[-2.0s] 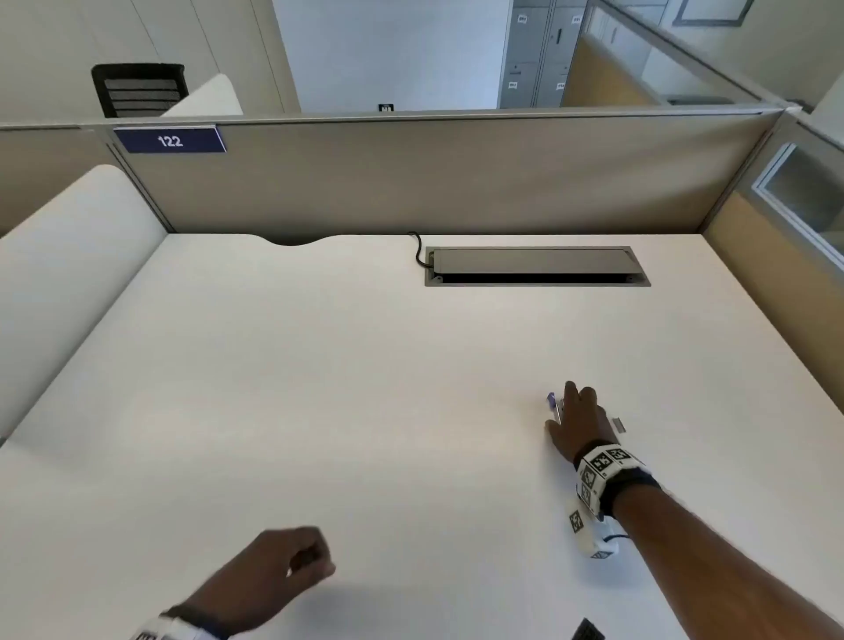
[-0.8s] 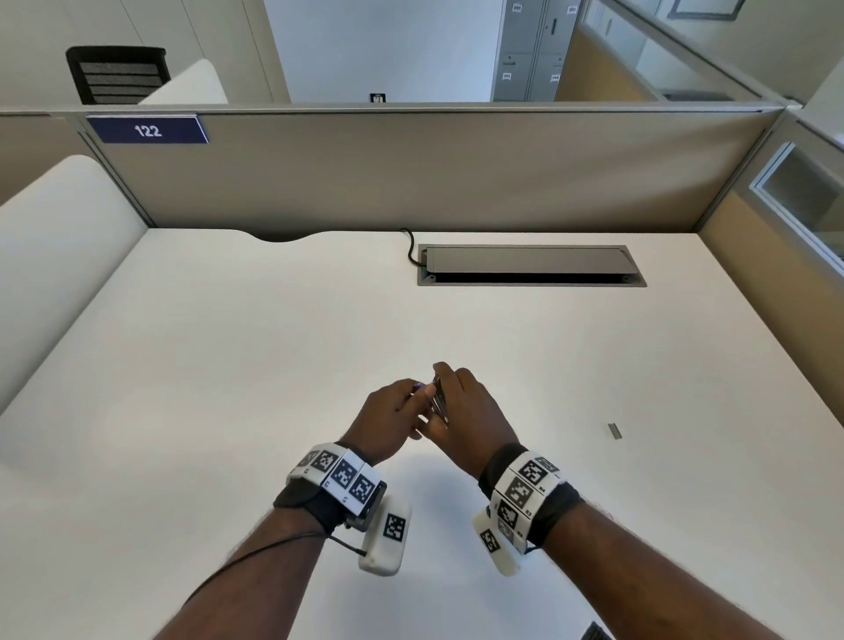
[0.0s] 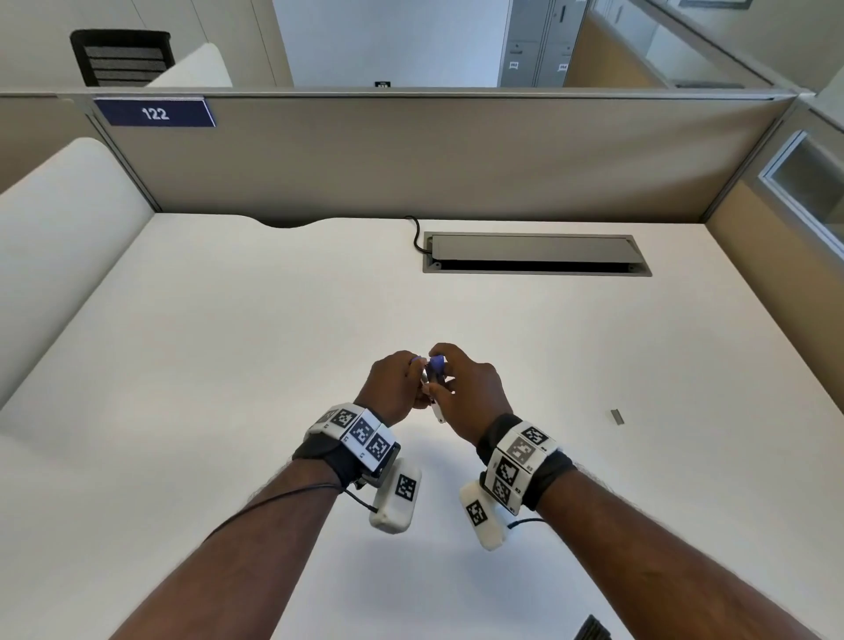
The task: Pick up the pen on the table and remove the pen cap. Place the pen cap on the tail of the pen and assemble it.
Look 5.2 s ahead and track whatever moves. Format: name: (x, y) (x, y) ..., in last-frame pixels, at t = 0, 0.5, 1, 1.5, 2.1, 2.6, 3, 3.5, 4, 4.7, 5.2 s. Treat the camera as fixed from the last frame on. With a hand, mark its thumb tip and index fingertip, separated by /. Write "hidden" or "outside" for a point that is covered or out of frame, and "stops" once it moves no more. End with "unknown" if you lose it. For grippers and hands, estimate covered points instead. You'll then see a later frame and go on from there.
small blue and metal stapler: (435, 383) (436, 382) (426, 386) (422, 372) (428, 384) (439, 408) (443, 417) (447, 427) (448, 434) (451, 443) (443, 431)
left hand: (418, 360)/(423, 379) (421, 369)/(427, 386) (411, 366)/(417, 382) (375, 343)/(395, 356) (391, 345)/(408, 359) (403, 351)/(415, 371) (408, 362)/(423, 379) (410, 374)/(428, 388) (411, 377)/(425, 396) (414, 386)/(428, 403) (405, 378)/(418, 394)
right hand: (431, 384)/(427, 365) (438, 387)/(429, 371) (434, 382)/(435, 366) (442, 388)/(453, 364) (423, 398)/(404, 338) (415, 400)/(417, 375) (429, 383)/(431, 388) (433, 391)/(438, 396) (427, 405)/(436, 408) (434, 408)/(441, 413) (423, 410)/(425, 406)

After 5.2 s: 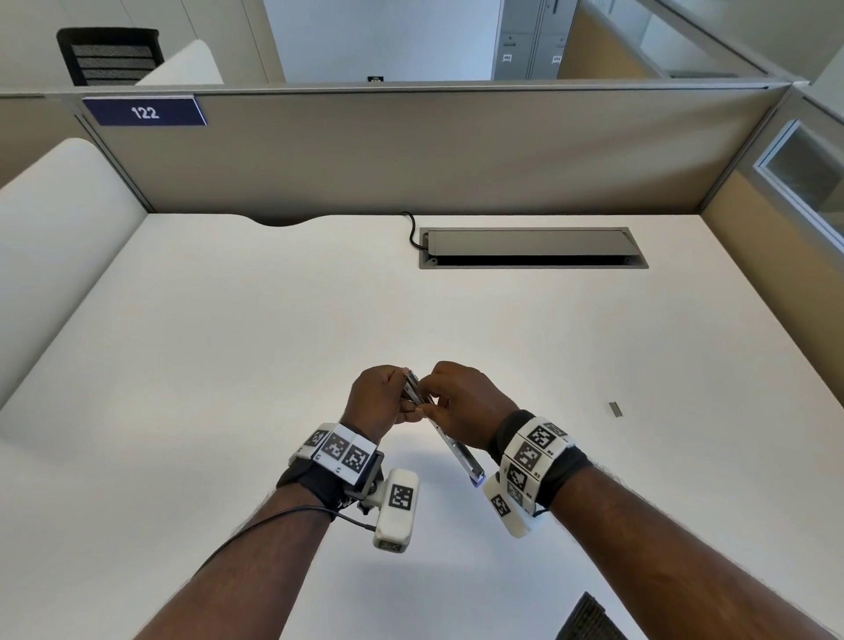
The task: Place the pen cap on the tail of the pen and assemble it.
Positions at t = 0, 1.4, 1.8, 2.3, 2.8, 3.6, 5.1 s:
small blue and metal stapler: (442, 428) (436, 433) (435, 437) (439, 445) (436, 441) (429, 423) (466, 388)
left hand: (403, 375)/(417, 391) (400, 376)/(413, 392) (403, 376)/(414, 396) (405, 382)/(415, 402) (404, 380)/(416, 399) (386, 368)/(403, 383) (442, 371)/(445, 364)
right hand: (422, 407)/(424, 402) (429, 397)/(416, 401) (421, 400)/(426, 410) (427, 415)/(434, 420) (429, 400)/(415, 402) (435, 408)/(434, 406) (482, 389)/(486, 363)

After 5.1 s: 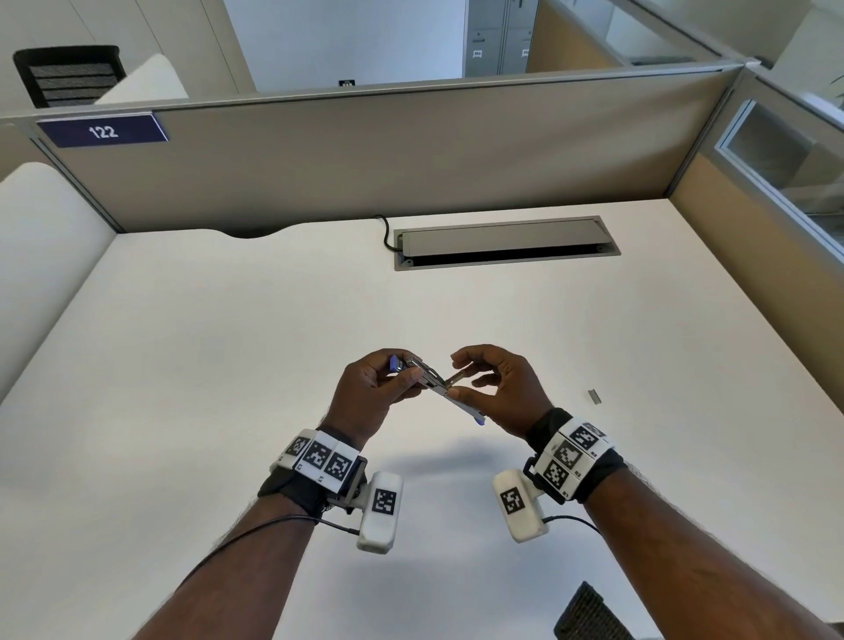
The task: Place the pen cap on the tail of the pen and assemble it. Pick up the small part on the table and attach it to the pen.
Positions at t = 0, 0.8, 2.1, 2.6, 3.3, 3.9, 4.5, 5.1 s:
small blue and metal stapler: (439, 388) (422, 399) (427, 406) (403, 398) (403, 403) (423, 444) (401, 419) (382, 401)
small strip of staples: (595, 396) hidden (417, 366) (397, 401) hidden hidden hidden hidden
left hand: (415, 373)/(416, 366) (393, 384)/(394, 378) (385, 395)/(388, 386) (382, 396)/(386, 385) (378, 400)/(381, 391) (420, 460)/(420, 442) (393, 427)/(393, 414) (386, 404)/(387, 394)
right hand: (455, 388)/(458, 362) (584, 398)/(599, 394) (431, 373)/(436, 365) (416, 402)/(413, 398) (407, 413)/(402, 399) (429, 440)/(406, 433) (420, 423)/(393, 409) (418, 415)/(382, 398)

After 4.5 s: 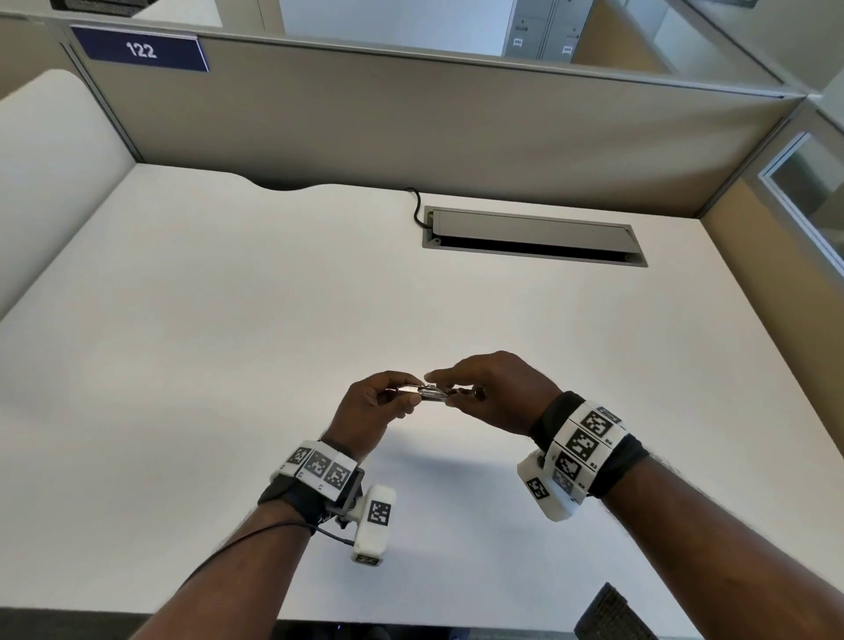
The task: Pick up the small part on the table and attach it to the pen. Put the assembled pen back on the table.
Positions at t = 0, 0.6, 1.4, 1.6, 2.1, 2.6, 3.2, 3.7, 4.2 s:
small blue and metal stapler: (430, 393) (413, 372) (442, 367) (443, 366) (450, 366) (451, 370) (423, 383) (361, 362) (322, 326)
left hand: (418, 400)/(421, 387) (415, 376)/(419, 366) (424, 348)/(424, 338) (422, 335)/(430, 327) (445, 337)/(458, 335) (450, 342)/(458, 350) (403, 367)/(392, 352) (315, 465)/(323, 381) (314, 459)/(323, 381)
right hand: (451, 400)/(425, 382) (448, 391)/(415, 369) (453, 359)/(456, 335) (455, 357)/(458, 325) (454, 364)/(447, 338) (452, 367)/(444, 346) (415, 383)/(428, 367) (359, 369)/(372, 364) (320, 331)/(331, 328)

